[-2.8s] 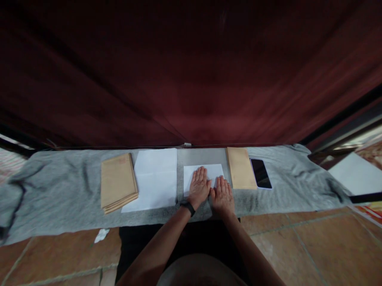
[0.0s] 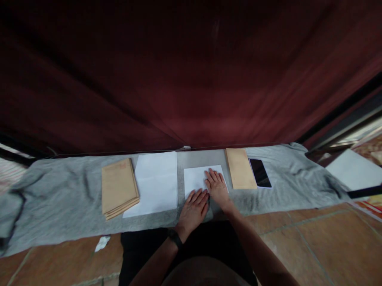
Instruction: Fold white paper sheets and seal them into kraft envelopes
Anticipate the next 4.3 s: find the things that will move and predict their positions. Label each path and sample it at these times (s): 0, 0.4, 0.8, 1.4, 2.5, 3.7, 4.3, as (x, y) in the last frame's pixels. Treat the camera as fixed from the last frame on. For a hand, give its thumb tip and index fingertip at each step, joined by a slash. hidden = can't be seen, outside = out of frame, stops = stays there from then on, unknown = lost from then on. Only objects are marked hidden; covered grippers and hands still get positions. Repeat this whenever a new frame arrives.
left hand: (207, 205)/(210, 196) (207, 205)/(211, 196) (206, 203)/(210, 196) (207, 180)/(201, 170) (206, 198)/(208, 186) stops
right hand: (207, 182)/(205, 172) (212, 174)/(216, 166) (210, 190)/(211, 179) (211, 190)/(211, 179) (212, 197)/(212, 185) (216, 200)/(221, 186) (205, 183)/(204, 174)

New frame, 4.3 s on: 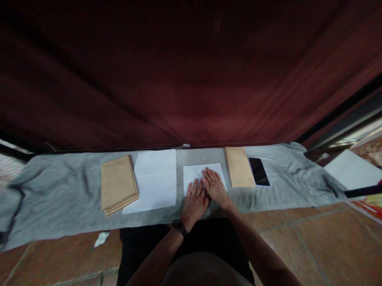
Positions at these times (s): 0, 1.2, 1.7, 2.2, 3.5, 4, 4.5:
left hand: (207, 197)/(207, 184) (205, 198)/(197, 184) (206, 194)/(202, 181) (208, 181)/(204, 170) (208, 208)/(208, 196) stops
right hand: (204, 180)/(203, 172) (210, 193)/(208, 182) (209, 194)/(208, 182) (208, 194)/(208, 182) (208, 197)/(204, 188) (206, 182)/(203, 173) (208, 174)/(214, 165)

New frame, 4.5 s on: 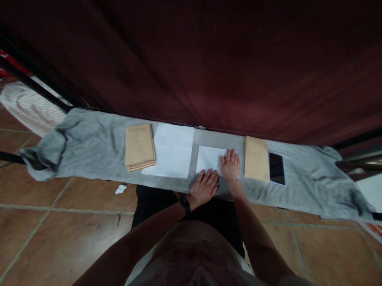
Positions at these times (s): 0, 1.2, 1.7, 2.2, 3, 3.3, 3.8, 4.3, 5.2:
folded white paper sheet: (217, 161) (217, 161) (217, 161) (218, 161) (222, 154) (213, 164) (216, 166) stops
left hand: (217, 188)/(219, 177) (214, 187)/(215, 174) (211, 188)/(207, 173) (211, 188)/(207, 173) (218, 163)/(220, 159) (210, 166)/(215, 169) (220, 172)/(221, 175) (214, 182)/(218, 180) (208, 167)/(206, 155)
right hand: (222, 158)/(230, 151) (225, 179)/(234, 169) (230, 179)/(236, 171) (233, 170)/(238, 169) (231, 164)/(225, 159) (231, 174)/(234, 166) (230, 177)/(231, 167) (224, 175)/(222, 167) (219, 166)/(224, 157)

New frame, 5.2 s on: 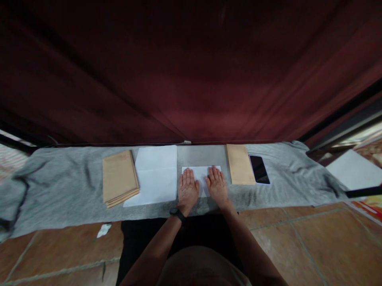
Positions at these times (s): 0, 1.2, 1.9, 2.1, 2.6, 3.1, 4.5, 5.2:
left hand: (196, 183)/(192, 171) (199, 194)/(198, 181) (196, 199)/(194, 185) (196, 201)/(192, 187) (195, 176)/(196, 166) (193, 174)/(194, 173) (183, 213)/(199, 201) (191, 187)/(190, 192)
right hand: (206, 179)/(210, 169) (211, 180)/(217, 169) (205, 197)/(208, 183) (214, 198)/(219, 184) (213, 207)/(213, 193) (214, 204)/(214, 192) (221, 203)/(212, 198) (218, 186)/(216, 187)

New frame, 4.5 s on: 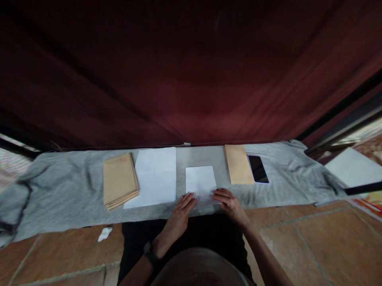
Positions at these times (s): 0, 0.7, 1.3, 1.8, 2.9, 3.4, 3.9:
folded white paper sheet: (201, 187) (201, 182) (201, 179) stops
left hand: (182, 214)/(198, 201) (190, 188)/(189, 192) (190, 181)/(189, 182) (189, 181)/(188, 175) (188, 178)/(188, 174) stops
right hand: (220, 203)/(211, 198) (217, 186)/(215, 187) (215, 181)/(217, 184) (214, 177)/(216, 180) (211, 174)/(213, 173) (201, 187)/(202, 176) (203, 186)/(202, 176)

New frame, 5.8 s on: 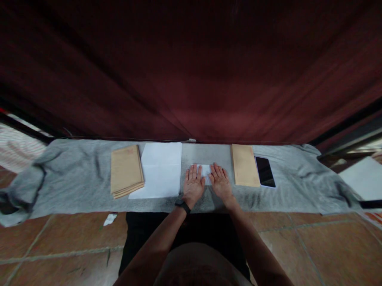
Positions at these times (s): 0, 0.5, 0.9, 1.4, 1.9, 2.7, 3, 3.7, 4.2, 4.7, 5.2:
left hand: (203, 179)/(200, 167) (212, 186)/(211, 174) (206, 189)/(201, 176) (205, 194)/(201, 181) (205, 193)/(201, 180) (205, 194)/(203, 179) (209, 194)/(211, 181) (216, 179)/(222, 172) (213, 171)/(216, 162) (205, 191)/(207, 177) (203, 192)/(206, 178)
right hand: (210, 176)/(211, 167) (214, 177)/(213, 167) (213, 176)/(214, 166) (201, 185)/(195, 177) (195, 177)/(192, 170) (208, 190)/(206, 181) (212, 196)/(209, 186) (211, 196)/(209, 184) (211, 196)/(209, 185) (211, 196)/(209, 185) (208, 188)/(206, 178)

